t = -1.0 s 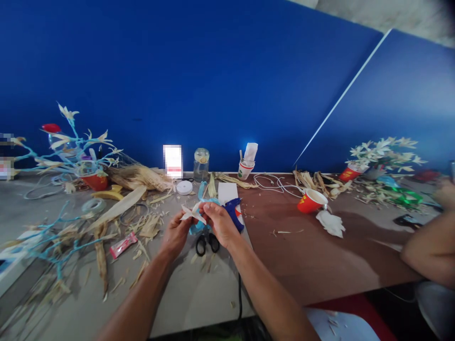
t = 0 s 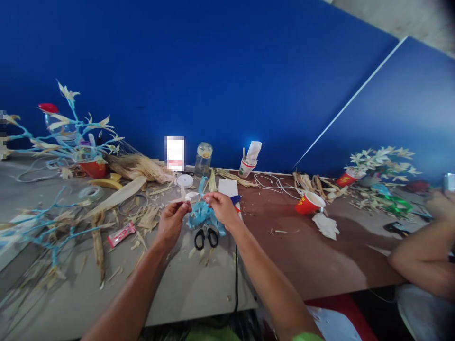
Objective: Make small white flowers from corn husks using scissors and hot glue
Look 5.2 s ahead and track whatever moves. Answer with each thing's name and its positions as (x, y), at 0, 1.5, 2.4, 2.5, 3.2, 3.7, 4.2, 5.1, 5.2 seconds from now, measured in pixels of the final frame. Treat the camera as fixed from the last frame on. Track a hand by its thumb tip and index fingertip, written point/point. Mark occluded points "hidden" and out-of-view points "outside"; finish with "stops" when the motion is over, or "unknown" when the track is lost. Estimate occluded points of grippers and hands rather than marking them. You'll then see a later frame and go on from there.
white corn husk flower: (185, 198) (182, 198) (183, 198) (183, 198) (189, 202) (186, 203) (186, 203) (190, 206) (191, 207)
light blue ribbon: (202, 214) (203, 203) stops
left hand: (187, 204)/(187, 205) (187, 204)/(187, 207) (186, 204)/(186, 206) (186, 204)/(186, 206) (194, 209)/(195, 205) (194, 208)/(193, 210) (194, 208)/(192, 210) (198, 212)/(196, 213) (197, 211)/(196, 213)
right hand: (208, 198)/(203, 198) (210, 190)/(211, 182) (195, 221)/(194, 223) (197, 215)/(196, 218) (201, 208)/(201, 212) (200, 209)/(199, 208) (206, 205)/(206, 210) (220, 195)/(216, 206) (220, 196)/(213, 207)

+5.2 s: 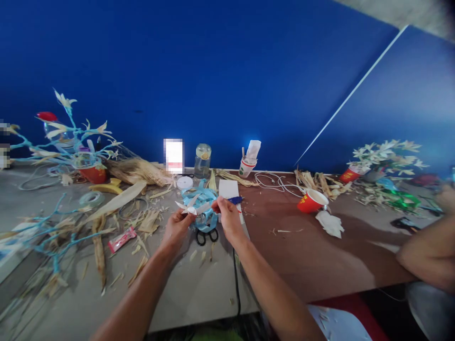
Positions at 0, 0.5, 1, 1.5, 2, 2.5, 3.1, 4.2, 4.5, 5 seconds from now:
white corn husk flower: (190, 209) (192, 210) (179, 203) stops
black-handled scissors: (207, 234) (207, 234) (207, 234) (207, 234) (196, 239) (204, 233) (203, 226) (193, 212) stops
left hand: (197, 213)/(195, 216) (200, 215)/(198, 219) (187, 207)/(185, 211) (185, 206)/(183, 211) (185, 206)/(184, 211) (184, 206)/(183, 210) (183, 205)/(182, 211) (187, 206)/(186, 210) stops
right hand: (219, 197)/(212, 208) (214, 199)/(213, 204) (222, 207)/(221, 207) (216, 224)/(215, 227) (203, 233)/(208, 227) (211, 235)/(210, 222) (216, 231)/(205, 220) (185, 224)/(187, 212) stops

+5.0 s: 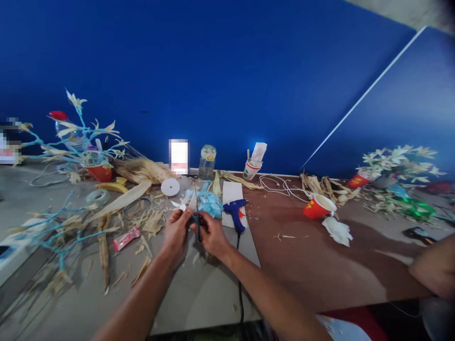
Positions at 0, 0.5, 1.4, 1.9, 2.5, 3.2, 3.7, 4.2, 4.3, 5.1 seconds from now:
white corn husk flower: (183, 206) (183, 204) (180, 201) (180, 202) (178, 201) (177, 201) (187, 205) (191, 204) (193, 208) (181, 205)
black-handled scissors: (198, 217) (195, 218) (195, 220) (194, 221) (193, 221) (196, 221) (217, 202) (223, 201) (223, 201) (206, 216)
left hand: (192, 209)/(191, 212) (187, 206)/(187, 211) (189, 207)/(185, 207) (189, 207)/(187, 207) (189, 207)/(186, 209) (188, 206)/(185, 207) (199, 211)/(196, 213) (199, 211)/(199, 210) (201, 213)/(202, 212) (193, 208)/(190, 211)
right hand: (190, 227)/(191, 215) (193, 229)/(191, 222) (192, 233)/(190, 222) (191, 235)/(189, 224) (190, 236)/(188, 225) (190, 232)/(191, 224) (206, 209)/(213, 198) (211, 207)/(219, 197) (211, 208)/(219, 198) (195, 228)/(201, 215)

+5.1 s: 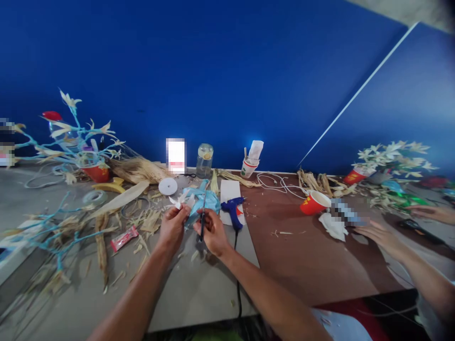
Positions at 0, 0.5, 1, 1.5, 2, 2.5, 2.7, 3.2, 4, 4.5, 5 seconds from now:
white corn husk flower: (178, 204) (175, 202) (175, 202) (177, 203) (177, 203) (182, 203) (189, 207) (183, 203) (185, 204) (172, 201) (168, 200)
black-handled scissors: (203, 214) (193, 222) (192, 221) (193, 221) (193, 221) (216, 205) (220, 202) (223, 201) (217, 205) (205, 216) (202, 221)
left hand: (190, 207)/(187, 210) (188, 206)/(184, 210) (188, 206)/(184, 211) (190, 206)/(186, 211) (190, 206)/(186, 211) (193, 208)/(190, 211) (200, 213)/(196, 218) (194, 209)/(191, 212) (197, 208)/(196, 208) (185, 205)/(181, 213) (181, 202)/(176, 210)
right hand: (192, 226)/(198, 214) (187, 236)/(188, 222) (186, 234)/(187, 223) (185, 233)/(187, 225) (187, 232)/(188, 226) (203, 212)/(211, 201) (208, 206)/(216, 195) (216, 201)/(223, 194) (208, 207)/(215, 198) (195, 226)/(199, 216) (196, 232)/(198, 225)

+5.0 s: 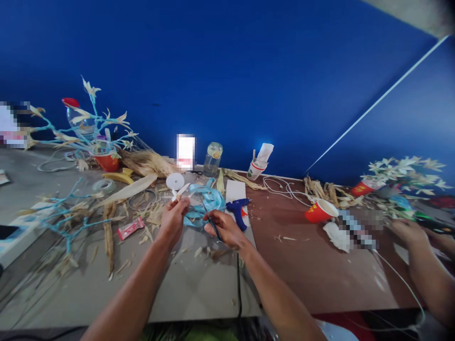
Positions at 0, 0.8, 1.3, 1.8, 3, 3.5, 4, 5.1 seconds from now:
white corn husk flower: (178, 194) (179, 195) (177, 194) (176, 194) (178, 194) (178, 195) (176, 194) (188, 198)
left hand: (190, 197)/(185, 205) (191, 198)/(186, 204) (188, 198)/(184, 204) (187, 198)/(182, 205) (190, 197)/(186, 202) (190, 197)/(186, 202) (188, 197)/(185, 202) (200, 203)/(197, 208)
right hand: (203, 228)/(205, 222) (205, 226)/(205, 224) (205, 228)/(205, 225) (205, 229)/(206, 227) (209, 229)/(207, 228) (209, 229)/(208, 228) (208, 225)/(209, 223) (210, 217)/(207, 214)

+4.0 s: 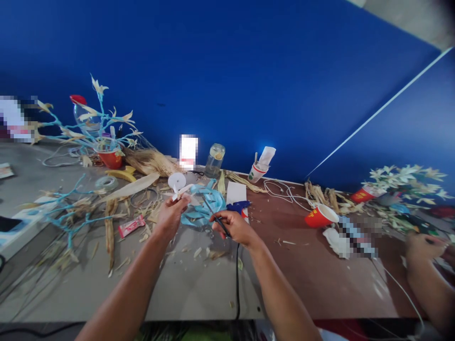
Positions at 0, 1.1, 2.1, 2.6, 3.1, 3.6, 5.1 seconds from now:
white corn husk flower: (178, 193) (190, 198) (201, 205) (204, 204) (203, 201) (212, 207) hidden
black-handled scissors: (214, 216) (204, 221) stops
left hand: (190, 197)/(187, 201) (202, 203)/(198, 208) (211, 211)/(206, 214) (212, 213)/(211, 211) (207, 205)/(207, 209) (210, 214)/(211, 217) unknown
right hand: (209, 225)/(209, 224) (211, 217)/(208, 215) (218, 216)/(207, 210) (218, 215)/(211, 214) (221, 207)/(220, 207) (218, 209)/(216, 207) (116, 145)/(118, 147)

